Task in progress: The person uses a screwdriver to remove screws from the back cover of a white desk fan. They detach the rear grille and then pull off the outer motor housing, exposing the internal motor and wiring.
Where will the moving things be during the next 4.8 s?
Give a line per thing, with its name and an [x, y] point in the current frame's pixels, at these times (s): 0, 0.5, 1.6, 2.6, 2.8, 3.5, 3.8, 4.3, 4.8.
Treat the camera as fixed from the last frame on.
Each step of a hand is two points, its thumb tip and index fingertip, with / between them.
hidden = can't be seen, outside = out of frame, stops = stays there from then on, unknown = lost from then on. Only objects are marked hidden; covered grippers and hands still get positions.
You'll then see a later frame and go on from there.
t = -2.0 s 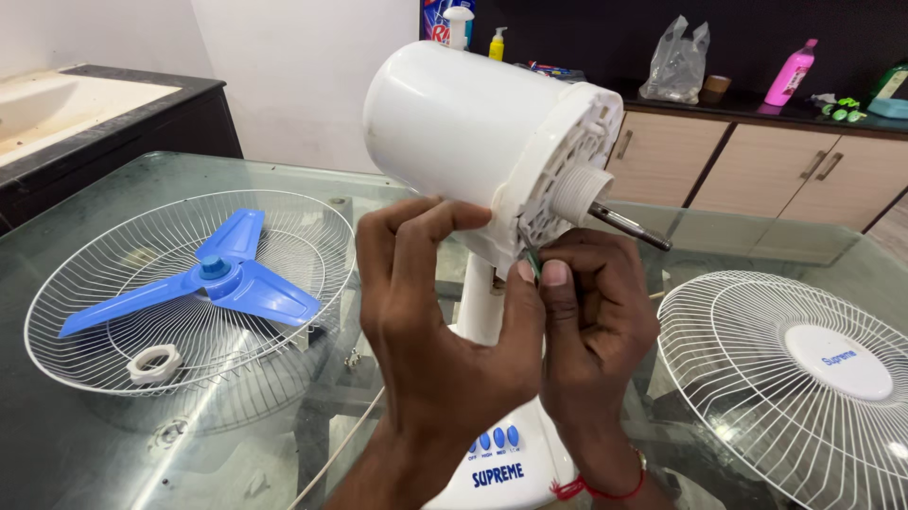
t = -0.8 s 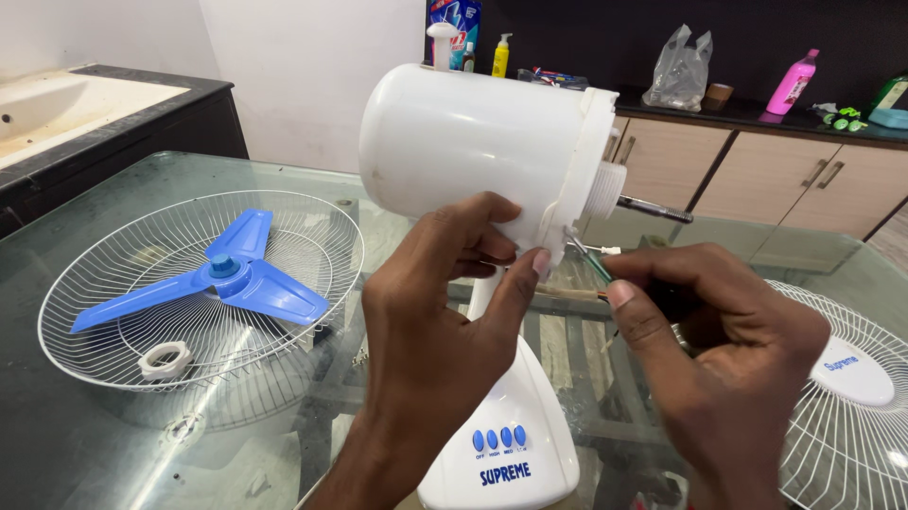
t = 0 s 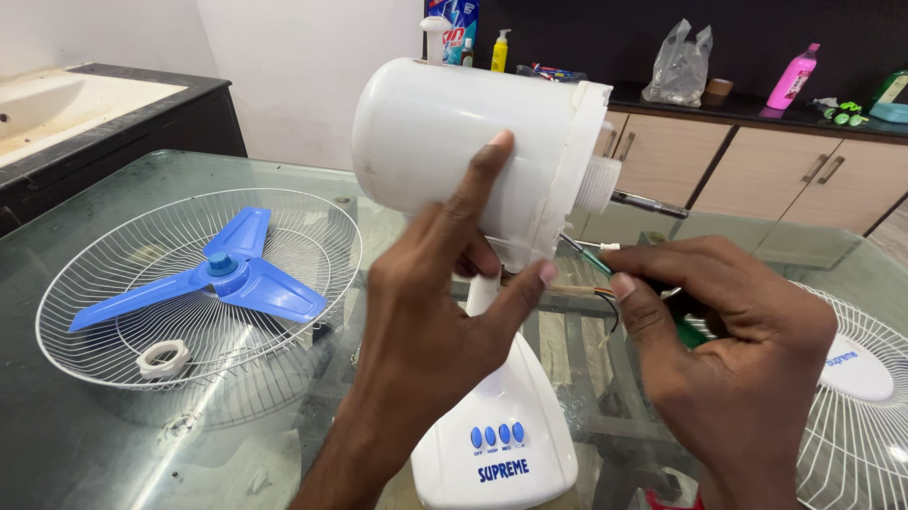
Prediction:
white desk fan body with motor housing: [468, 156] [492, 149] [502, 157] stops
green screwdriver: [624, 286] [582, 270] [543, 270] [533, 302] [530, 295] [530, 293] [537, 295] [536, 297] [530, 304]
round white slotted motor cover: [577, 176] [588, 185] [592, 179] stops
left hand: [552, 274]/[494, 136] [556, 275]/[502, 133] [521, 263]/[523, 168] [554, 331]/[523, 158] [546, 338]/[522, 164] [553, 334]/[526, 164] [559, 338]/[535, 168] [562, 341]/[532, 169] [553, 339]/[535, 172]
right hand: [619, 277]/[620, 252] [601, 279]/[592, 245] [545, 279]/[548, 273] [540, 281]/[548, 261] [569, 263]/[594, 232] [554, 227]/[623, 149] [560, 213]/[634, 136] [566, 227]/[686, 81] [559, 214]/[653, 84]

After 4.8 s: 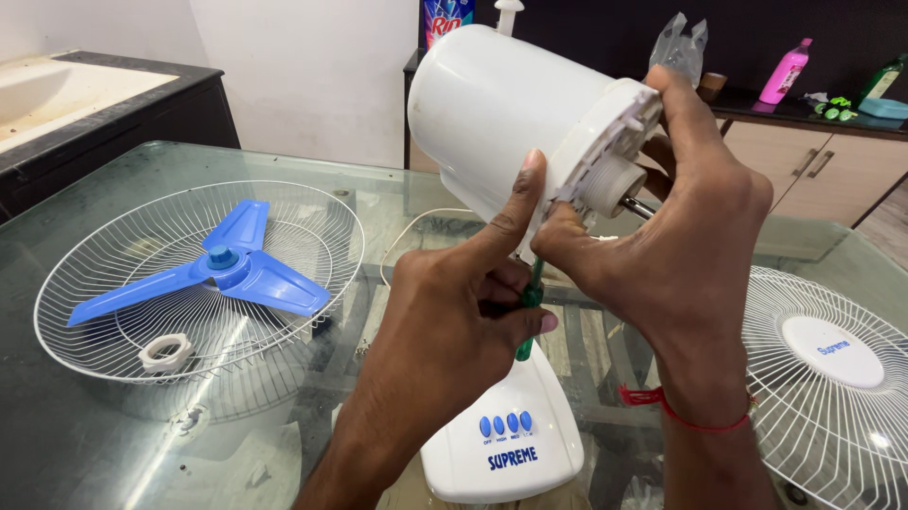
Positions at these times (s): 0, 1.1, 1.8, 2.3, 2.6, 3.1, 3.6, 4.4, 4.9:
white desk fan body with motor housing: [511, 142] [498, 158] [500, 157] [499, 157] [494, 160] [495, 164] [494, 163] [499, 161] [502, 161]
green screwdriver: [532, 290] [436, 218] [438, 209] [439, 207] [446, 210] [450, 216] [454, 221] [429, 231] [427, 190]
round white slotted motor cover: [599, 164] [590, 177] [591, 176] [592, 175] [587, 180] [596, 180] [593, 181] [588, 186] [598, 181]
left hand: [555, 325]/[539, 160] [422, 240]/[468, 204] [413, 230]/[457, 187] [433, 218]/[450, 187] [441, 213]/[456, 190] [450, 218]/[454, 207] [461, 229]/[456, 219] [428, 241]/[420, 231] [454, 211]/[429, 139]
right hand: [562, 202]/[656, 74] [579, 223]/[639, 66] [582, 229]/[640, 71] [587, 235]/[642, 72] [577, 237]/[631, 66] [593, 238]/[631, 71] [582, 238]/[628, 61] [576, 230]/[634, 80] [542, 275]/[694, 102]

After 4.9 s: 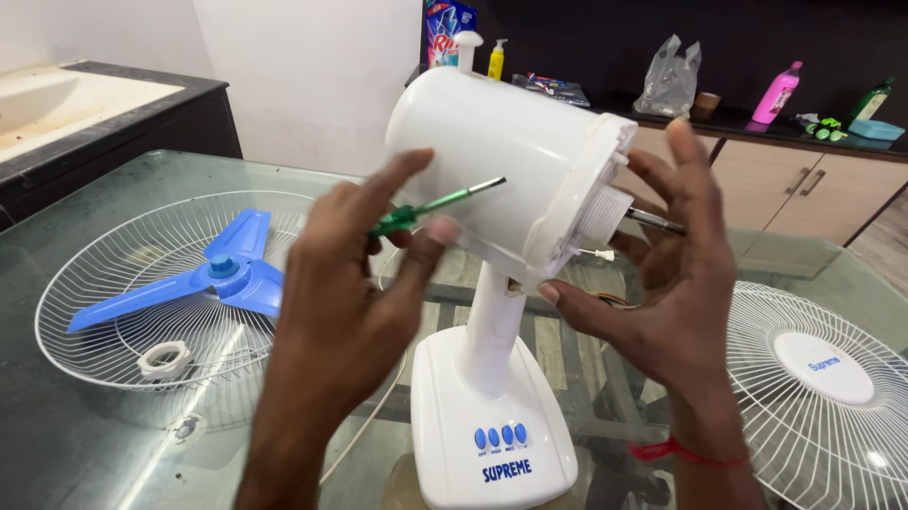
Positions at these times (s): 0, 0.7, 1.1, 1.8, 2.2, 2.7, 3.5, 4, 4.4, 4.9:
white desk fan body with motor housing: [497, 181] [508, 148] [512, 151] [513, 154] [505, 155] [507, 164] [511, 163] [514, 158] [503, 162] [509, 164]
green screwdriver: [426, 208] [439, 218] [423, 209] [409, 194] [410, 191] [414, 220] [411, 279] [435, 311] [473, 338] [530, 377]
round white slotted motor cover: [587, 201] [568, 204] [564, 208] [567, 220] [558, 216] [564, 215] [572, 213] [573, 210] [562, 214] [565, 212]
left hand: [451, 228]/[428, 160] [468, 211]/[472, 194] [460, 211]/[474, 214] [449, 212]/[486, 237] [445, 208]/[473, 216] [445, 225]/[457, 222] [429, 298]/[433, 279] [449, 320]/[447, 305] [485, 353]/[469, 342] [562, 371]/[523, 362]
right hand: [535, 290]/[676, 129] [623, 268]/[630, 167] [684, 251]/[615, 162] [639, 198]/[619, 183] [639, 218]/[620, 171] [567, 259]/[669, 192] [531, 287]/[701, 237] [527, 287]/[685, 236] [554, 268]/[628, 206] [559, 270]/[604, 208]

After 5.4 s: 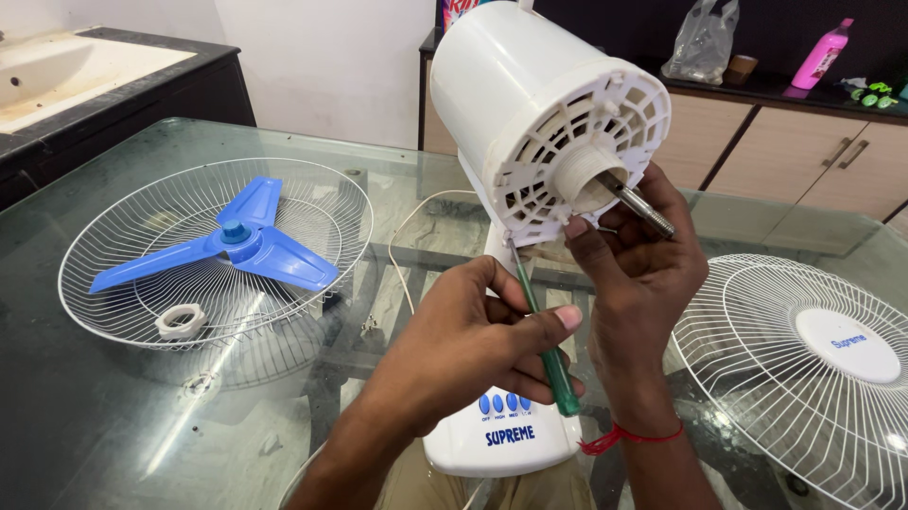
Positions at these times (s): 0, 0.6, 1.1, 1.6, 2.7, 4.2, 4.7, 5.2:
white desk fan body with motor housing: [522, 108] [528, 107] [534, 107] [544, 99] [553, 92] [540, 113] [523, 130] [512, 142]
green screwdriver: [545, 337] [517, 308] [505, 301] [496, 285] [503, 281] [527, 290] [466, 260] [488, 236]
round white slotted motor cover: [582, 159] [574, 160] [575, 160] [570, 151] [580, 149] [619, 153] stops
left hand: [575, 308]/[522, 308] [545, 304]/[503, 299] [539, 304]/[496, 288] [522, 287]/[487, 277] [536, 284]/[493, 214] [554, 280]/[522, 222] [478, 275]/[488, 245] [479, 237]/[497, 217]
right hand: [571, 221]/[625, 157] [562, 222]/[615, 161] [555, 239]/[650, 169] [572, 221]/[624, 165] [582, 219]/[645, 151] [549, 237]/[593, 193] [566, 235]/[598, 177] [576, 249]/[590, 190]

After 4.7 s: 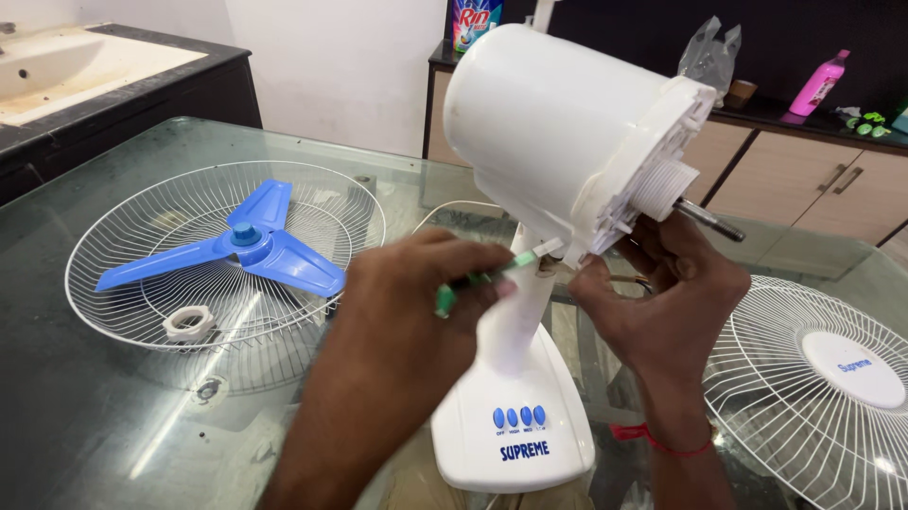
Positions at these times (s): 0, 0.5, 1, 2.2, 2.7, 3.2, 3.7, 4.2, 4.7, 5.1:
white desk fan body with motor housing: [550, 149] [538, 160] [540, 164] [542, 165] [541, 171] [541, 161] [552, 158] [550, 163] stops
green screwdriver: [494, 275] [515, 252] [488, 241] [501, 250] [508, 273] [453, 227] [503, 229] [494, 231] [461, 227] [461, 230]
round white slotted motor cover: [647, 176] [642, 177] [640, 184] [654, 180] [651, 182] [651, 173] [670, 161] [664, 167] [753, 168] [771, 177]
left hand: [505, 290]/[516, 261] [505, 252]/[524, 233] [518, 253]/[506, 231] [524, 249]/[503, 246] [534, 273]/[514, 273] [478, 225]/[449, 211] [571, 260]/[515, 102] [522, 210]/[513, 104] [509, 210]/[489, 112] [512, 207]/[490, 117]
right hand: [590, 254]/[622, 197] [598, 268]/[613, 210] [593, 270]/[611, 217] [610, 270]/[612, 221] [618, 258]/[626, 216] [683, 248]/[724, 150] [609, 232]/[767, 98] [598, 234]/[802, 114] [674, 239]/[888, 117] [683, 261]/outside

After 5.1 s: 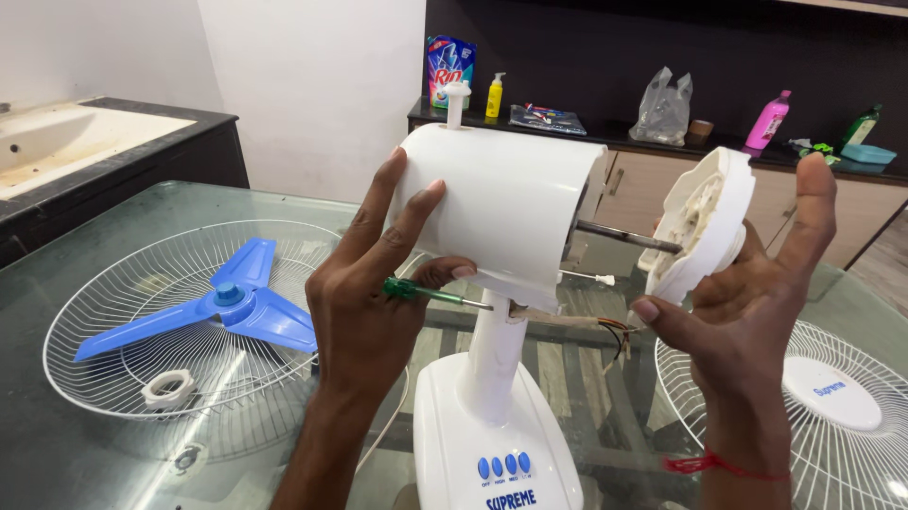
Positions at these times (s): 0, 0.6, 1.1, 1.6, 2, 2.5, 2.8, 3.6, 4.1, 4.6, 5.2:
white desk fan body with motor housing: [499, 227] [487, 229] [483, 227] [479, 234] [480, 239] [483, 244] [481, 242] [490, 225] [497, 230] [480, 228] [484, 230]
green screwdriver: [426, 293] [421, 299] [403, 291] [400, 293] [396, 301] [402, 302] [401, 301] [406, 289] [415, 294] [420, 288] [383, 277]
round white slotted motor cover: [701, 229] [769, 252] [739, 316] [650, 380] [665, 408] [624, 412] [614, 423] [617, 411] stops
left hand: [473, 268]/[445, 191] [469, 275]/[442, 199] [466, 273]/[374, 171] [467, 274]/[363, 176] [466, 281]/[367, 186] [473, 284]/[374, 188] [472, 281]/[376, 192] [477, 272]/[370, 162] [484, 273]/[369, 164] [512, 291]/[351, 167] [458, 284]/[402, 174]
right hand: [635, 308]/[820, 179] [703, 321]/[867, 179] [692, 403]/[828, 209] [640, 470]/[690, 292] [673, 487]/[673, 339] [622, 468]/[632, 358] [604, 470]/[628, 370] [684, 324]/[742, 279] [681, 289]/[707, 250] [654, 225]/[660, 196] [663, 226]/[652, 208]

